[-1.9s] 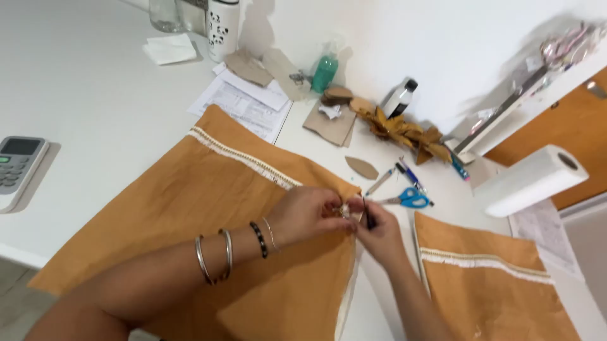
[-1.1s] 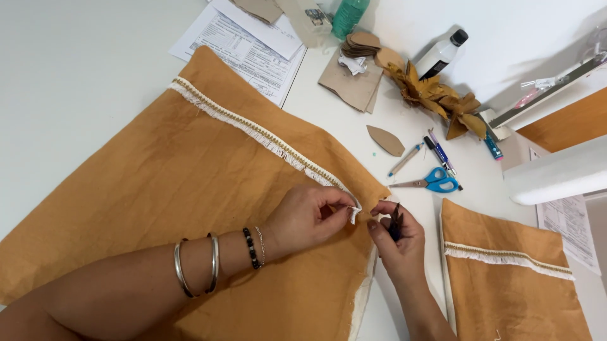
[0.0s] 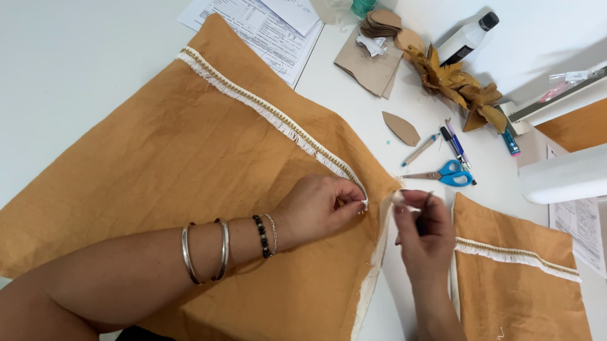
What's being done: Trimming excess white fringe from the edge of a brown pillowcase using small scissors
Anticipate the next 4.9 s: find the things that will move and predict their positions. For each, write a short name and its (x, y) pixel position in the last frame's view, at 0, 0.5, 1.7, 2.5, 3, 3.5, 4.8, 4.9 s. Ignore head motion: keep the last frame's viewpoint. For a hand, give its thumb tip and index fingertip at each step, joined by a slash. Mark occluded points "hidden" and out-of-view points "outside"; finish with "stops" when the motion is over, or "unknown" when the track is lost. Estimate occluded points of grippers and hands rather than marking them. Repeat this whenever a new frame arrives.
small black thread snips: (423, 214) (377, 223) (376, 215) (420, 212) (417, 215) (420, 231) (375, 216) (375, 216)
left hand: (361, 205)/(360, 209) (364, 201)/(365, 206) (365, 207)/(368, 209) (361, 204)/(364, 207) (370, 217)/(360, 201) (363, 201)/(360, 205) stops
right hand: (402, 205)/(406, 197) (385, 225)/(362, 236) (383, 216)/(377, 241) (387, 204)/(396, 200) (383, 204)/(391, 206) (435, 218)/(400, 215) (381, 210)/(371, 240) (381, 210)/(371, 240)

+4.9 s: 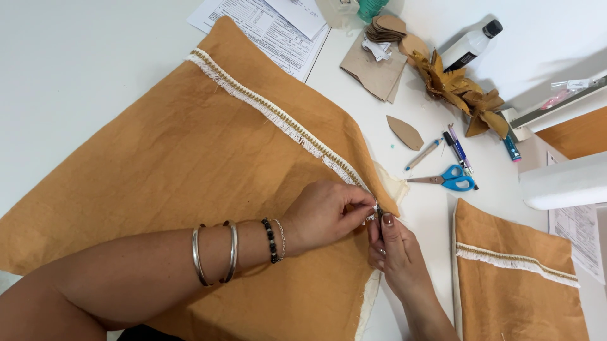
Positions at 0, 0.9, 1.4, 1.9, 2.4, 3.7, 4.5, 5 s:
small black thread snips: (380, 220) (380, 220) (388, 226) (419, 214) (418, 204) (399, 226) (394, 254) (380, 224)
left hand: (368, 208)/(370, 213) (372, 213)/(366, 226) (371, 214)/(370, 218) (369, 213)/(373, 210) (372, 209)/(382, 206) (373, 224)/(355, 221) (365, 204)/(362, 217) (366, 202)/(362, 227)
right hand: (386, 214)/(376, 244) (390, 214)/(379, 244) (398, 217)/(379, 241) (388, 201)/(393, 209) (400, 198)/(405, 215) (375, 218)/(383, 235) (395, 232)/(365, 241) (387, 220)/(366, 238)

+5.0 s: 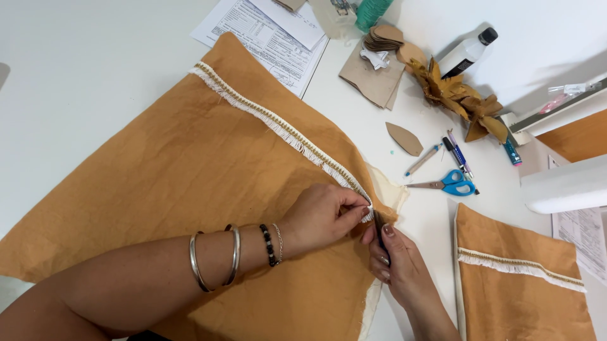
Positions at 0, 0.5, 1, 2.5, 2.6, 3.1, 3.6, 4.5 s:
brown pillowcase with white fringe: (214, 184) (213, 184) (215, 184) (215, 185) (215, 184) (216, 186) (213, 188) (217, 202)
small black thread snips: (379, 230) (378, 225) (378, 225) (380, 224) (380, 224) (379, 225) (422, 238) (420, 239)
left hand: (364, 209)/(362, 233) (366, 212)/(365, 237) (366, 212)/(367, 225) (366, 216)/(371, 226) (367, 217)/(371, 224) (367, 224)/(359, 231) (368, 224)/(368, 224) (377, 216)/(364, 223)
right hand: (387, 226)/(367, 244) (385, 224)/(368, 244) (383, 223)/(371, 247) (386, 224)/(373, 247) (385, 224)/(376, 250) (385, 224)/(377, 250) (387, 229)/(395, 208) (399, 229)/(404, 219)

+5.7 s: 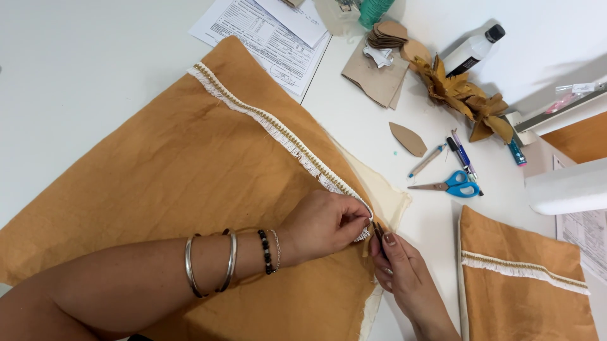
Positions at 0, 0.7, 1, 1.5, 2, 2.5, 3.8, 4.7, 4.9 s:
brown pillowcase with white fringe: (214, 188) (215, 187) (215, 188) (215, 191) (214, 194) (215, 207) (224, 193) stops
small black thread snips: (379, 237) (377, 235) (378, 234) (412, 254) (433, 235) (421, 258) (387, 229) (385, 226) (384, 224)
left hand: (363, 221)/(365, 229) (366, 224)/(369, 230) (368, 224)/(370, 234) (368, 223)/(367, 229) (369, 220)/(375, 223) (383, 228)/(364, 238) (373, 211)/(371, 210) (380, 215)/(371, 219) (380, 218)/(378, 219)
right hand: (387, 234)/(373, 256) (383, 231)/(372, 255) (383, 230)/(376, 259) (391, 254)/(392, 240) (410, 221)/(415, 219) (390, 245)/(400, 235) (393, 221)/(378, 245) stops

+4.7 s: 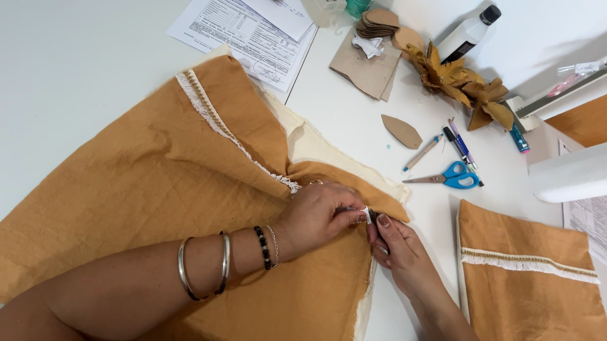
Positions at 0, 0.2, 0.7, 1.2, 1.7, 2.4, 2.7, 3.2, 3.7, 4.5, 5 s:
small black thread snips: (376, 223) (374, 221) (373, 220) (414, 228) (423, 222) (434, 210) (373, 228) (373, 227) (373, 227) (374, 230) (410, 228)
left hand: (367, 213)/(359, 217) (367, 216)/(366, 217) (368, 218)/(366, 222) (363, 214)/(359, 214) (366, 228)/(342, 217) (355, 209)/(352, 211) (358, 211)/(352, 213) (359, 214)/(354, 216) (360, 215)/(353, 217) (354, 218)/(360, 225) (361, 218)/(360, 219)
right hand: (382, 216)/(372, 242) (380, 218)/(374, 243) (377, 218)/(375, 243) (379, 221)/(402, 198) (401, 207)/(406, 205) (425, 210)/(419, 208) (385, 223)/(364, 245) (381, 220)/(362, 243) (382, 220)/(363, 243) (376, 214)/(373, 243) (380, 225)/(389, 196)

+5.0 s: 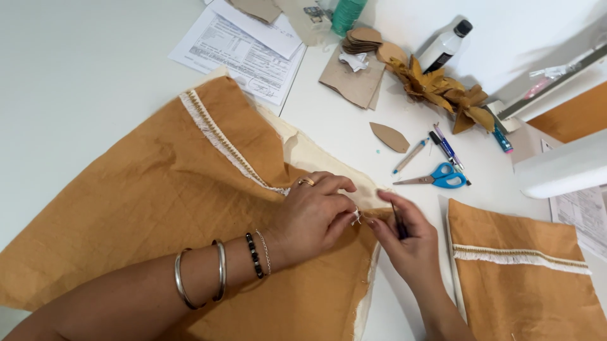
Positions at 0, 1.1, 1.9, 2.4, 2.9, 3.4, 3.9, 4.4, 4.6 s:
small black thread snips: (399, 223) (403, 220) (367, 226) (367, 226) (364, 226) (386, 235) (400, 222) stops
left hand: (353, 214)/(352, 216) (354, 215)/(349, 217) (348, 212)/(349, 216) (350, 214)/(351, 217) (346, 225)/(349, 227) (351, 217)/(350, 219) (347, 223)/(336, 218) (358, 222)/(349, 223) (354, 217)/(342, 219)
right hand: (372, 222)/(379, 194) (385, 206)/(388, 194) (376, 217)/(357, 241) (375, 217)/(356, 240) (370, 216)/(369, 247) (400, 234)/(368, 231) (375, 214)/(377, 207) (379, 211)/(379, 204) (384, 208)/(388, 197)

